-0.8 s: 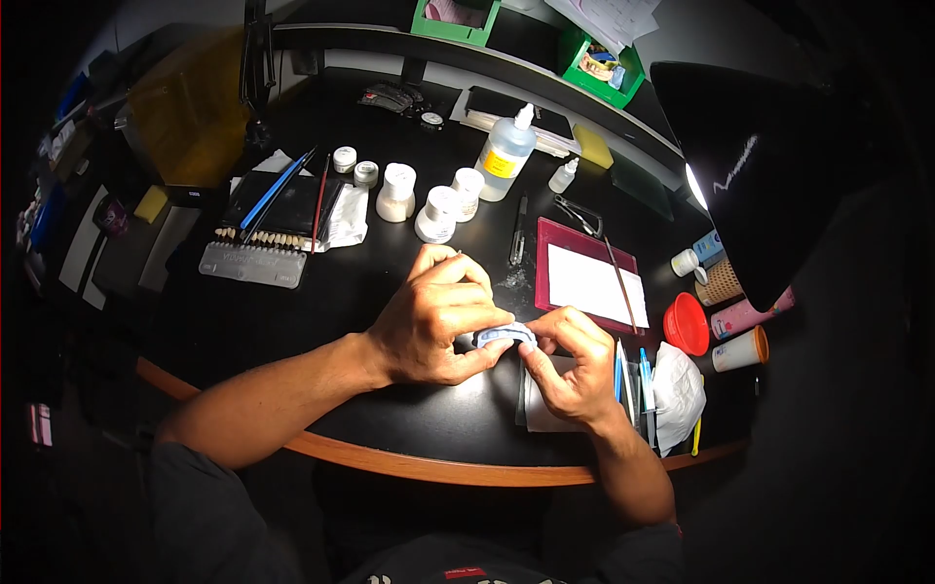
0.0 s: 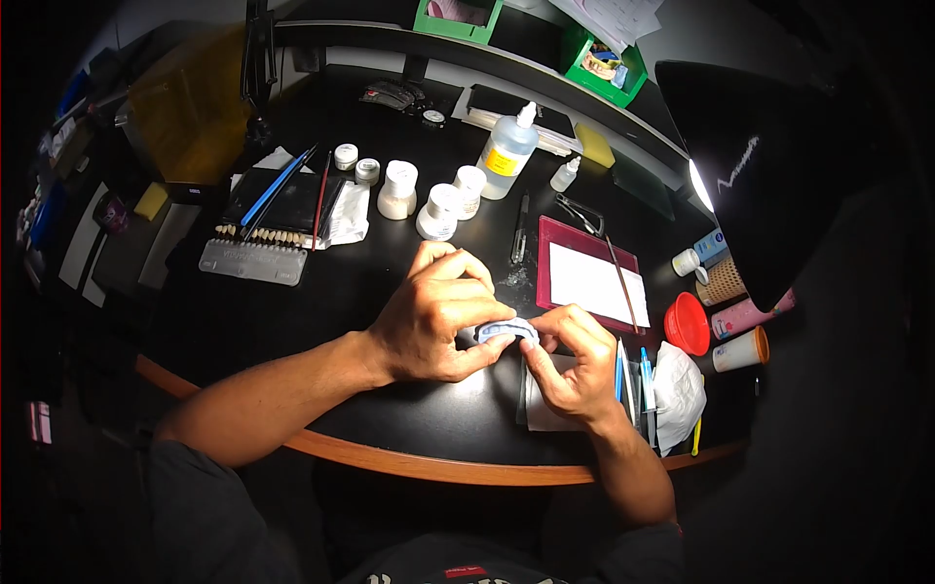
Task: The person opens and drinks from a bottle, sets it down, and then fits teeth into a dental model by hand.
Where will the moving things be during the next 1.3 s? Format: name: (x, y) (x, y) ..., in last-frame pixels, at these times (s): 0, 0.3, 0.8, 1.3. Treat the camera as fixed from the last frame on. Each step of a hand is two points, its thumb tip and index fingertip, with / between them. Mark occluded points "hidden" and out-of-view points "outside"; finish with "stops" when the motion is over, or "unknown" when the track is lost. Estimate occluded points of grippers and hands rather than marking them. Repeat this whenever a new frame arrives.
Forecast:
small blue dental model: (507, 330) (507, 323) (519, 313) (512, 325)
left hand: (500, 341)/(502, 319) (500, 338)/(510, 306) (511, 327)/(520, 236) (501, 337)/(502, 311)

